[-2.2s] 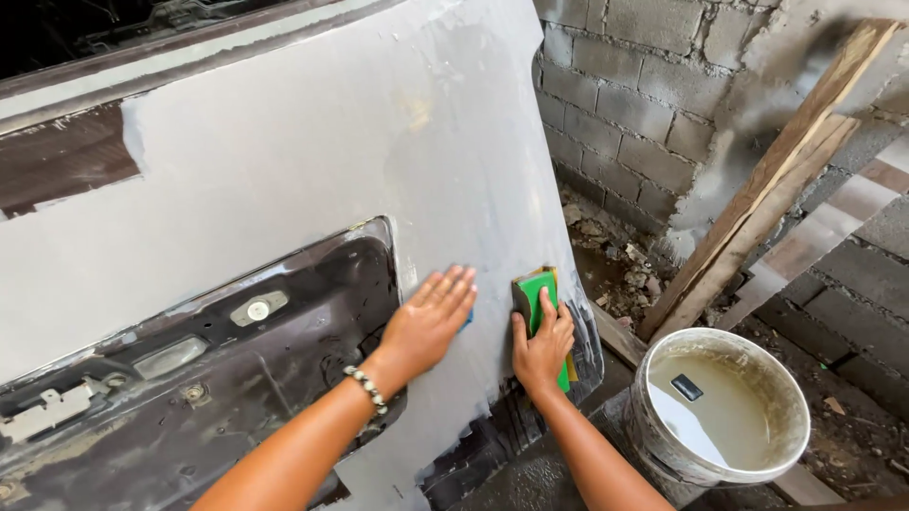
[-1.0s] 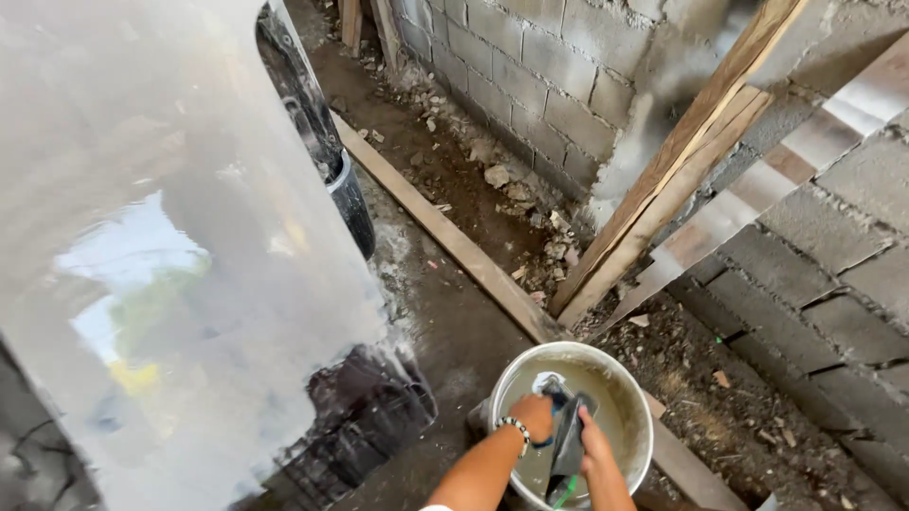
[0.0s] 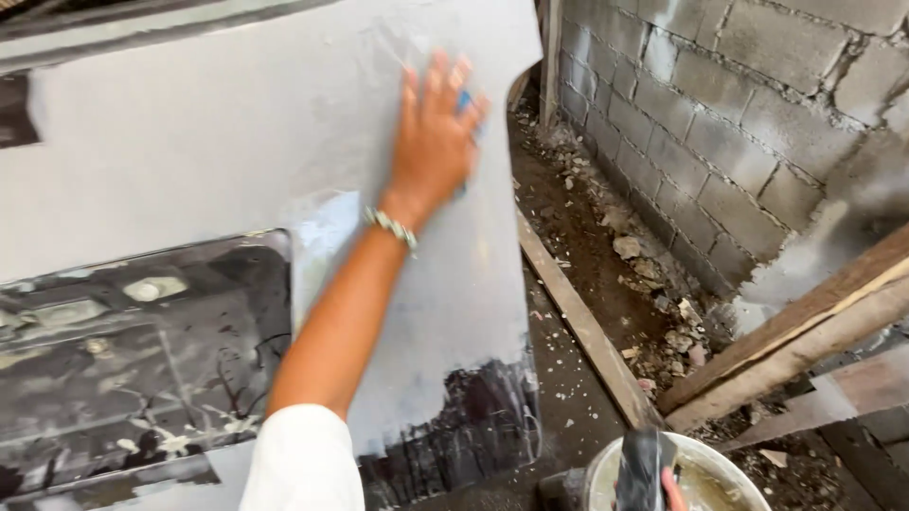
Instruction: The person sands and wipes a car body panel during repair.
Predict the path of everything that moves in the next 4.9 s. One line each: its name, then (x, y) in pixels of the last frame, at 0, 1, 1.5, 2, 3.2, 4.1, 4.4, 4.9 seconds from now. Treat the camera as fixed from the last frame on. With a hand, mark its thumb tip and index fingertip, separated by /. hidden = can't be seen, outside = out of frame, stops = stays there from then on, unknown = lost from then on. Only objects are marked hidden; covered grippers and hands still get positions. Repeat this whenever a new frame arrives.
green sanding block: hidden (459, 237) (465, 242) (483, 247) (433, 294) (417, 277) (342, 347) (336, 341)
blue cloth: (466, 116) (379, 125) (374, 129) (374, 140) (385, 167) (342, 172) stops
left hand: (478, 143)/(496, 109) (383, 137)/(386, 94) (379, 141)/(385, 96) (378, 145)/(386, 103) (387, 175)/(392, 129) (344, 182)/(353, 141) stops

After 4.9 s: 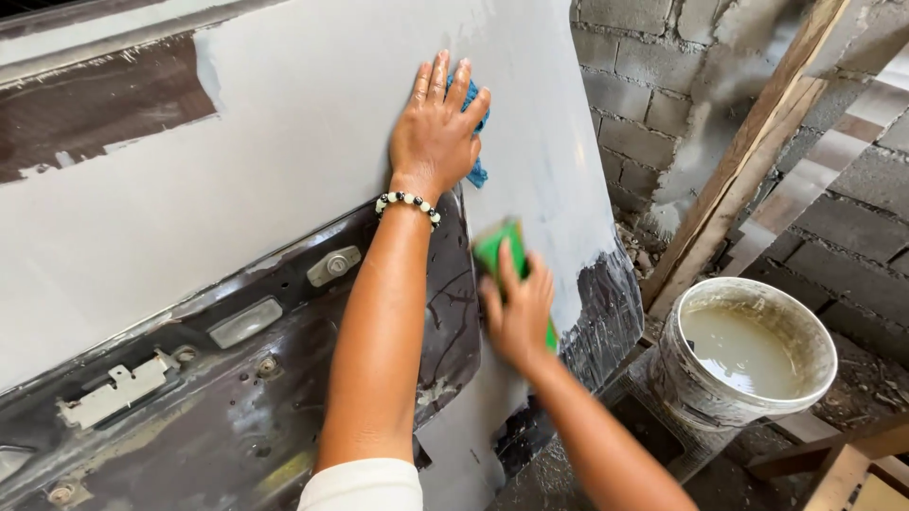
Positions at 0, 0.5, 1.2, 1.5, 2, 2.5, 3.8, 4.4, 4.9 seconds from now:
green sanding block: (513, 281) (517, 289) (523, 248) (523, 223) (523, 208) (519, 204) (520, 315) (541, 274) (547, 284)
blue cloth: (470, 122) (472, 122) (474, 122) (475, 118) (477, 110) (478, 110) (480, 127) (490, 218) (496, 236)
left hand: (475, 136)/(484, 88) (475, 133)/(485, 87) (475, 136)/(483, 90) (474, 132)/(482, 87) (473, 124)/(484, 84) (466, 111)/(481, 64) (473, 125)/(483, 73) (490, 196)/(506, 160) (511, 252)/(511, 229)
right hand: (487, 284)/(507, 243) (491, 291)/(510, 252) (493, 246)/(515, 206) (490, 226)/(511, 185) (492, 206)/(515, 163) (484, 208)/(504, 165) (499, 308)/(518, 269) (520, 264)/(546, 229) (524, 264)/(553, 234)

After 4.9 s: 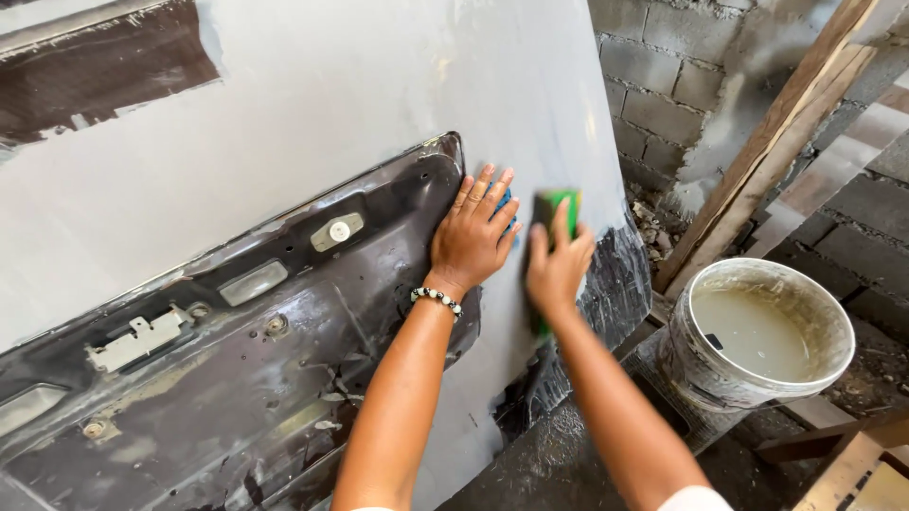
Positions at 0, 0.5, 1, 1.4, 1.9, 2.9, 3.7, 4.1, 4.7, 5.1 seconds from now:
green sanding block: (554, 258) (565, 264) (562, 266) (533, 317) (532, 311) (519, 349) (577, 233) (562, 249) (571, 266) (518, 381)
blue cloth: (501, 207) (504, 208) (505, 203) (503, 202) (502, 203) (502, 206) (505, 206) (508, 204) (511, 210) (516, 225)
left hand: (517, 223)/(517, 200) (517, 217)/(513, 190) (521, 212)/(507, 184) (520, 209)/(505, 180) (520, 210)/(505, 181) (519, 211)/(504, 184) (521, 210)/(506, 183) (522, 210)/(508, 184) (521, 217)/(516, 193) (519, 244)/(530, 211)
right hand: (531, 238)/(561, 208) (540, 246)/(570, 216) (538, 248)/(569, 215) (511, 299)/(539, 266) (510, 295)/(539, 261) (499, 332)/(525, 295) (560, 206)/(593, 179) (543, 228)/(573, 196) (554, 239)/(586, 210) (510, 341)/(543, 310)

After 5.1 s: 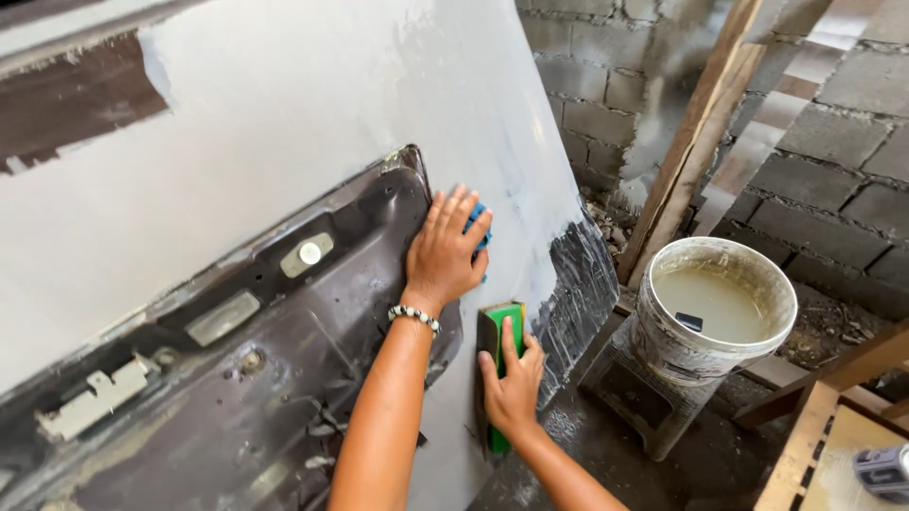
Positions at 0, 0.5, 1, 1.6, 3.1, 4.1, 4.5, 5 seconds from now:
green sanding block: (501, 378) (504, 382) (520, 362) (517, 381) (514, 376) (455, 419) (448, 428) (484, 419)
blue cloth: (479, 227) (494, 243) (492, 241) (493, 244) (494, 245) (488, 239) (485, 262) (471, 375)
left hand: (484, 245)/(489, 212) (493, 259)/(500, 226) (491, 259)/(498, 227) (491, 262)/(499, 231) (494, 264)/(499, 232) (481, 253)/(505, 229) (472, 268)/(498, 238) (458, 386)/(475, 364)
right hand: (489, 340)/(516, 305) (502, 336)/(530, 310) (514, 319)/(544, 296) (515, 330)/(546, 308) (510, 334)/(540, 308) (442, 395)/(469, 363) (442, 394)/(468, 359) (485, 376)/(513, 350)

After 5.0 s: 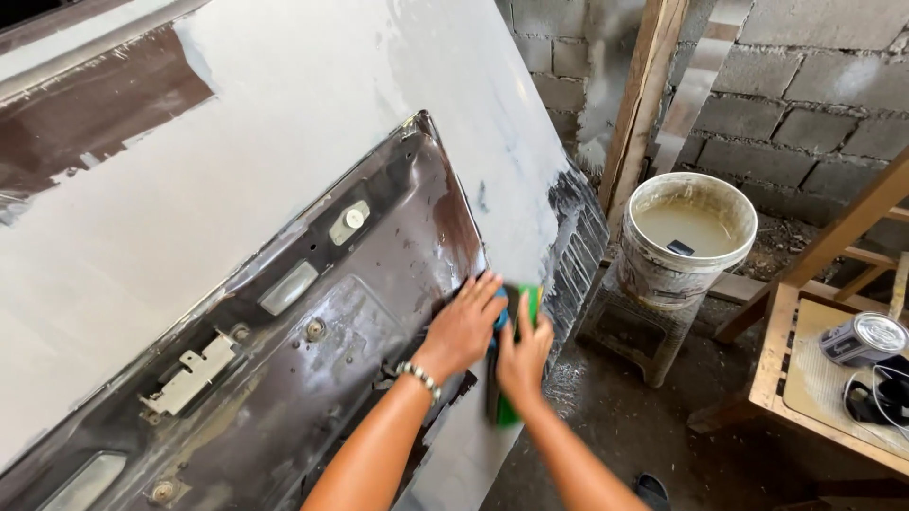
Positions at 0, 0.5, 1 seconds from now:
green sanding block: (514, 352) (513, 364) (499, 337)
blue cloth: (500, 308) (507, 287) (468, 316)
left hand: (489, 320)/(502, 298) (509, 289)/(495, 276) (473, 305)/(459, 293)
right hand: (507, 315)/(529, 285) (499, 328)/(524, 299) (486, 302)/(510, 271)

